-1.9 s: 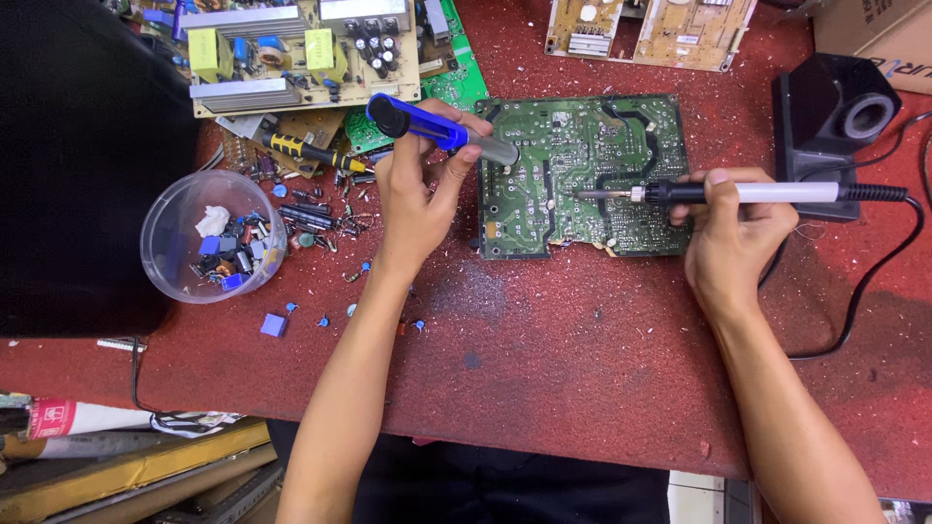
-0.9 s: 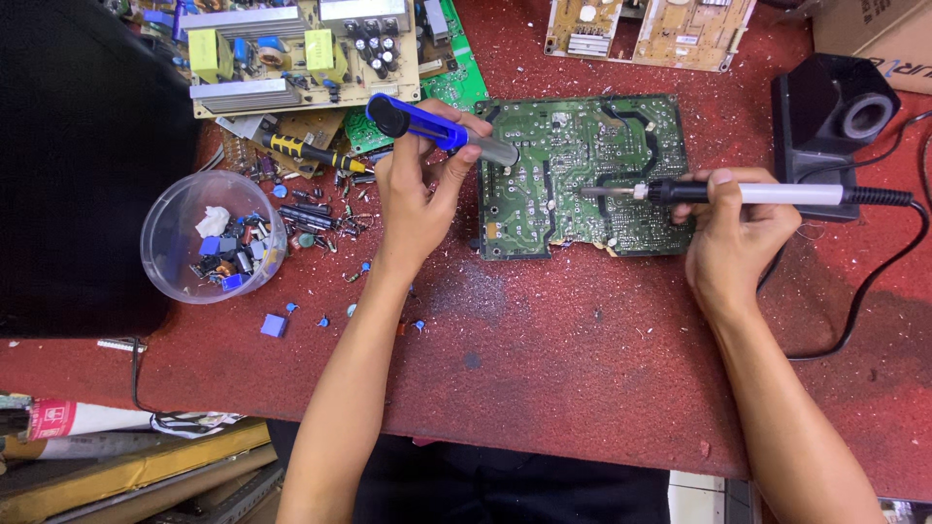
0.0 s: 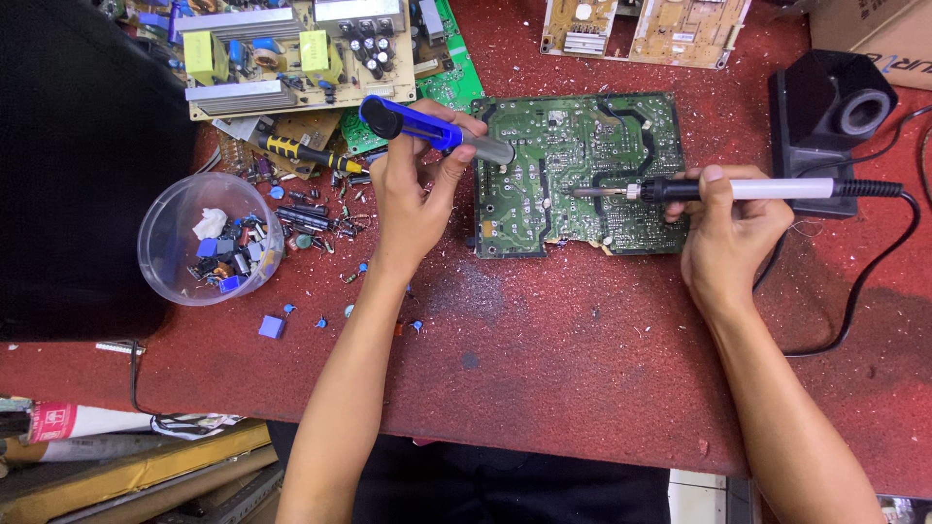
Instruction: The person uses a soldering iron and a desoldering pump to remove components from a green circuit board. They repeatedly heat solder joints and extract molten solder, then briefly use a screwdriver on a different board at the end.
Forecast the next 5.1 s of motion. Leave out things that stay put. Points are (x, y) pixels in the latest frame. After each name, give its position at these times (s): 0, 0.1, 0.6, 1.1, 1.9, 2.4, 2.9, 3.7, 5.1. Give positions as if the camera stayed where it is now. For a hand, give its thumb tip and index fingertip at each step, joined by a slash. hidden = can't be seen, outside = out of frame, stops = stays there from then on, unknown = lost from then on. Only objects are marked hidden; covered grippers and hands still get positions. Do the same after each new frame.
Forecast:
white and black soldering iron: (737, 189) (734, 190) (736, 186) (730, 180) (735, 191) (717, 227) (733, 192) (732, 192) (732, 200)
blue and silver desoldering pump: (444, 135) (445, 135) (443, 135) (442, 136) (439, 134) (345, 126) (340, 149) (371, 123) (467, 153)
left hand: (468, 148)/(454, 123) (466, 147)/(452, 121) (466, 148)/(453, 122) (466, 145)/(452, 120) (462, 144)/(442, 117) (330, 113)/(335, 98) (222, 133)/(324, 156) (355, 115)/(353, 86) (483, 165)/(465, 133)
right hand: (712, 167)/(702, 183) (709, 168)/(700, 183) (705, 167)/(698, 176) (707, 158)/(702, 169) (710, 168)/(703, 180) (674, 204)/(674, 209) (711, 173)/(702, 182) (709, 176)/(705, 186) (709, 179)/(701, 191)

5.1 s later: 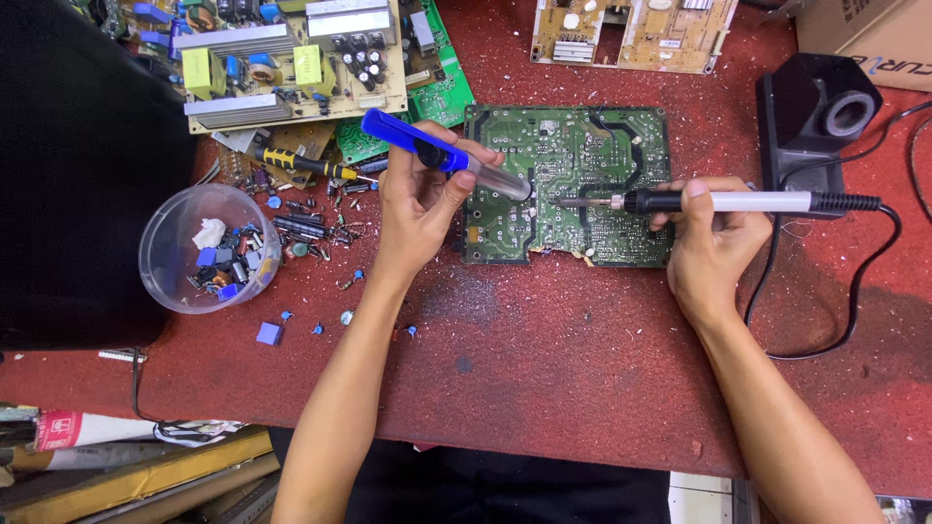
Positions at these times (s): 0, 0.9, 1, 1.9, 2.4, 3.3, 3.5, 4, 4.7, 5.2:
white and black soldering iron: (718, 201) (722, 201) (722, 202) (719, 205) (707, 215) (705, 204) (706, 200) (705, 207) (675, 258) (699, 206)
blue and silver desoldering pump: (456, 160) (488, 180) (493, 180) (437, 161) (425, 151) (417, 146) stops
left hand: (470, 171)/(454, 140) (515, 195)/(511, 172) (518, 195)/(508, 165) (464, 171)/(443, 145) (449, 159)/(430, 131) (439, 154)/(418, 132) stops
right hand: (695, 181)/(688, 193) (700, 183)/(694, 196) (700, 186)/(695, 195) (699, 184)/(692, 197) (673, 190)/(671, 204) (684, 177)/(671, 193) (687, 175)/(673, 187) (687, 185)/(678, 195) (628, 225)/(633, 231) (668, 183)/(657, 192)

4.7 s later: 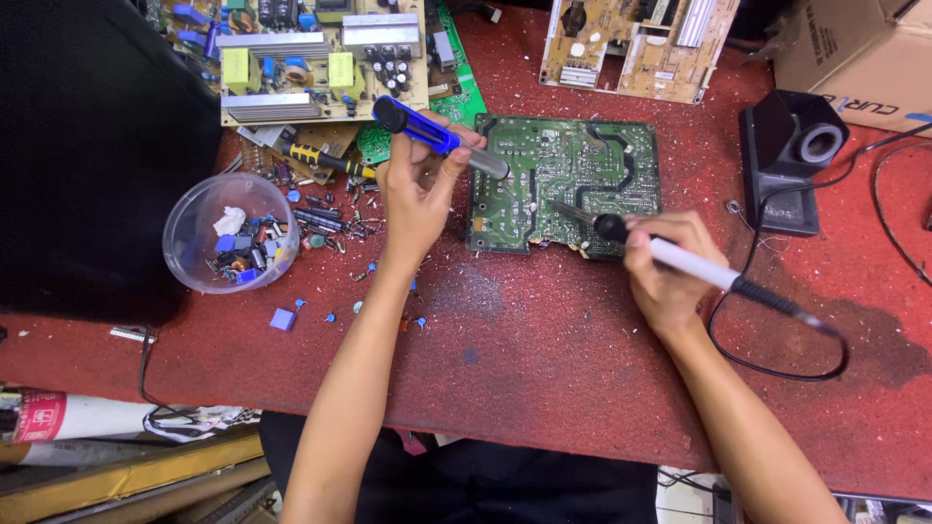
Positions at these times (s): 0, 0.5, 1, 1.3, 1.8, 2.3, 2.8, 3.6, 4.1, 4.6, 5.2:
white and black soldering iron: (671, 255) (693, 210) (701, 208) (703, 207) (690, 208) (653, 176) (658, 173) (682, 227) (692, 208) stops
blue and silver desoldering pump: (447, 143) (446, 141) (444, 140) (444, 138) (442, 139) (440, 138) (437, 137) (441, 137) (439, 137) (360, 139) (400, 149)
left hand: (467, 148)/(447, 124) (468, 147)/(447, 125) (463, 146)/(443, 121) (464, 145)/(442, 122) (462, 143)/(439, 122) (460, 141)/(438, 124) (457, 141)/(435, 122) (461, 140)/(439, 121) (461, 141)/(439, 121) (331, 119)/(350, 116) (369, 110)/(388, 120)
right hand: (630, 224)/(634, 231) (666, 189)/(656, 198) (685, 185)/(674, 195) (687, 189)/(680, 198) (655, 185)/(652, 198) (605, 164)/(613, 173) (607, 166)/(616, 169) (647, 199)/(648, 208) (667, 187)/(657, 197) (673, 186)/(662, 200) (670, 191)/(665, 202)

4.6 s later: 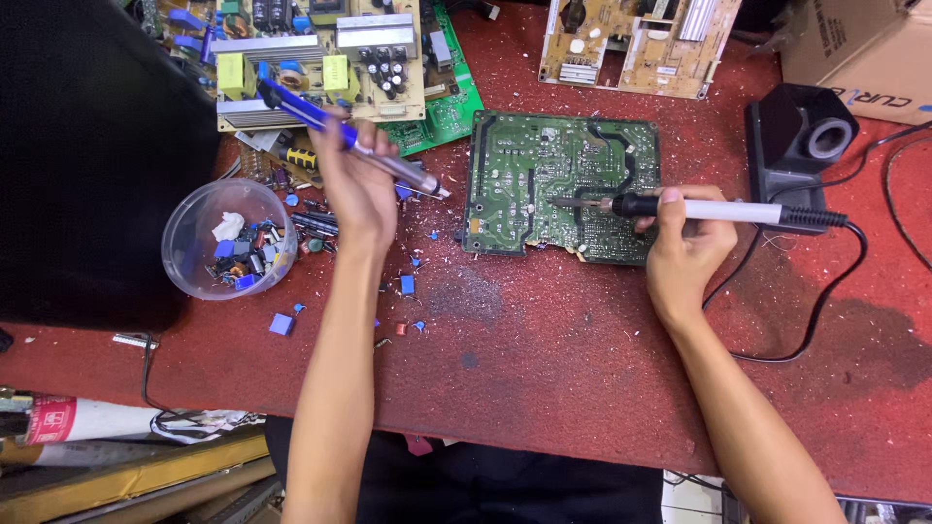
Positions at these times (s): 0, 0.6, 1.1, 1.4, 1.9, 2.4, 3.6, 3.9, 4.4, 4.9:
white and black soldering iron: (698, 210) (695, 210) (701, 208) (705, 208) (700, 211) (682, 232) (638, 276) (680, 236) (701, 216) (696, 217)
blue and silver desoldering pump: (354, 141) (393, 152) (375, 132) (418, 141) (446, 152) (444, 150) stops
left hand: (324, 122)/(343, 118) (360, 113)/(380, 123) (377, 130)/(377, 99) (419, 142)/(411, 114) (459, 158)/(451, 136) (461, 157)/(451, 137) (458, 153)/(450, 131) stops
right hand: (672, 185)/(661, 199) (669, 190)/(665, 200) (687, 188)/(673, 200) (693, 188)/(683, 199) (684, 184)/(671, 197) (651, 207)/(645, 216) (599, 248)/(600, 255) (658, 209)/(650, 220) (688, 193)/(678, 203) (681, 191)/(668, 200)

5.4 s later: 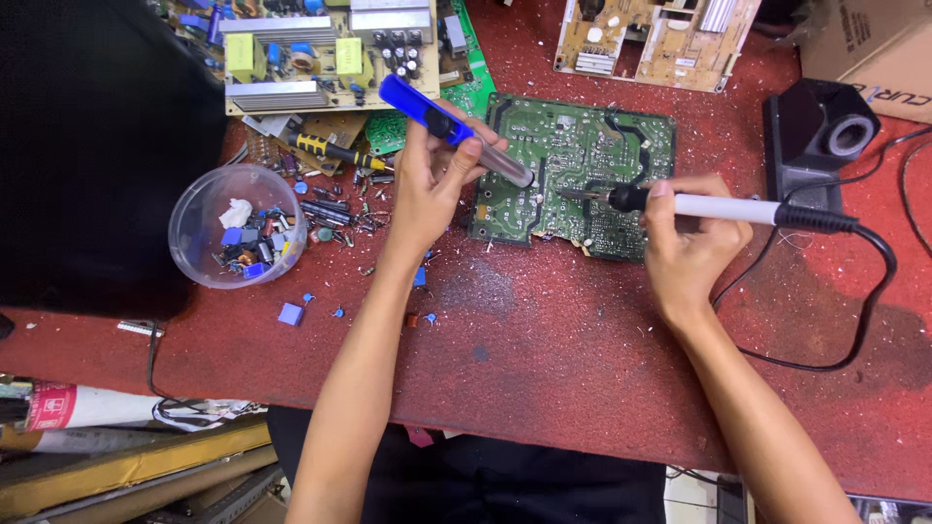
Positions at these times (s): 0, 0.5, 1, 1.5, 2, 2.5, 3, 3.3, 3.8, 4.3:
white and black soldering iron: (696, 205) (673, 180) (692, 236) (717, 200) (718, 203) (889, 194) outside (920, 174) (900, 170) (900, 170)
blue and silver desoldering pump: (462, 135) (448, 146) (453, 144) (506, 155) (542, 155) (450, 135) (423, 127) (448, 164) (435, 213) (479, 235)
left hand: (479, 141)/(465, 120) (478, 142)/(466, 119) (490, 146)/(474, 123) (519, 166)/(504, 140) (528, 171)/(518, 151) (464, 146)/(432, 117) (419, 110)/(394, 86) (461, 137)/(417, 92) (464, 184)/(428, 150) (468, 210)/(443, 174)
right hand: (660, 176)/(656, 191) (626, 164)/(635, 172) (635, 212)/(643, 212) (698, 182)/(686, 190) (693, 183)/(680, 189) (855, 161)/(831, 169) outside (888, 149)/(925, 130) (747, 180)/(750, 168) (658, 267)/(668, 245)

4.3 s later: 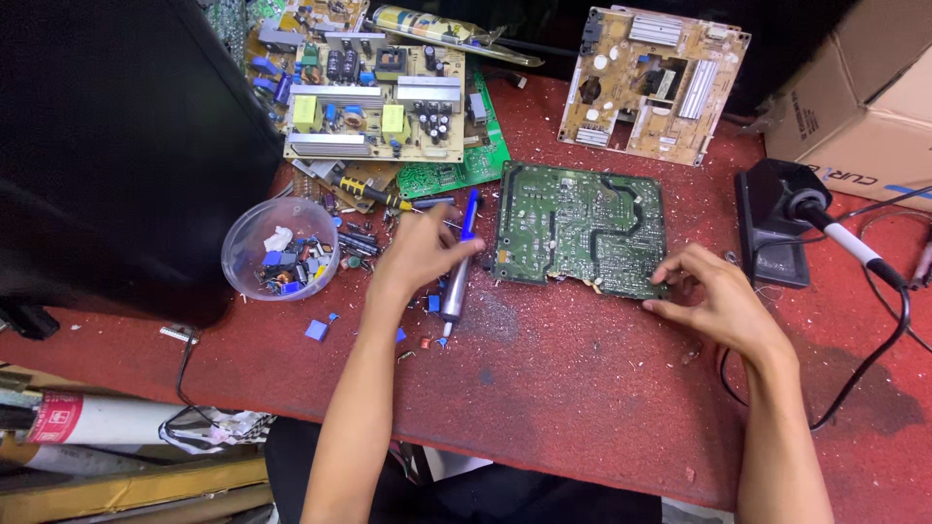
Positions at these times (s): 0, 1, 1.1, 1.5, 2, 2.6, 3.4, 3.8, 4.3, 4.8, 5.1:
dark green circuit board with notched edge: (581, 229) (581, 229) (581, 229) (581, 229) (586, 215) (594, 177) (607, 166) (613, 155) stops
yellow and black screwdriver: (395, 201) (556, 270) (574, 283) (598, 276) (688, 324) (663, 239) (654, 204) (664, 190) (664, 190) (659, 208) (663, 205)
left hand: (481, 247)/(461, 216) (558, 251)/(554, 245) (573, 271)/(575, 258) (578, 295)/(569, 260) (520, 248)/(515, 236) (541, 149)/(531, 148) (538, 136)/(537, 138) (548, 123)/(546, 129) stops
right hand: (646, 307)/(654, 288) (586, 311)/(603, 249) (576, 308)/(576, 269) (602, 296)/(598, 271) (719, 341)/(693, 325) (671, 258)/(674, 239) (669, 222)/(667, 202) (675, 207)/(674, 187) (679, 203)/(672, 187) (678, 218)/(672, 202) (678, 220)/(671, 202)

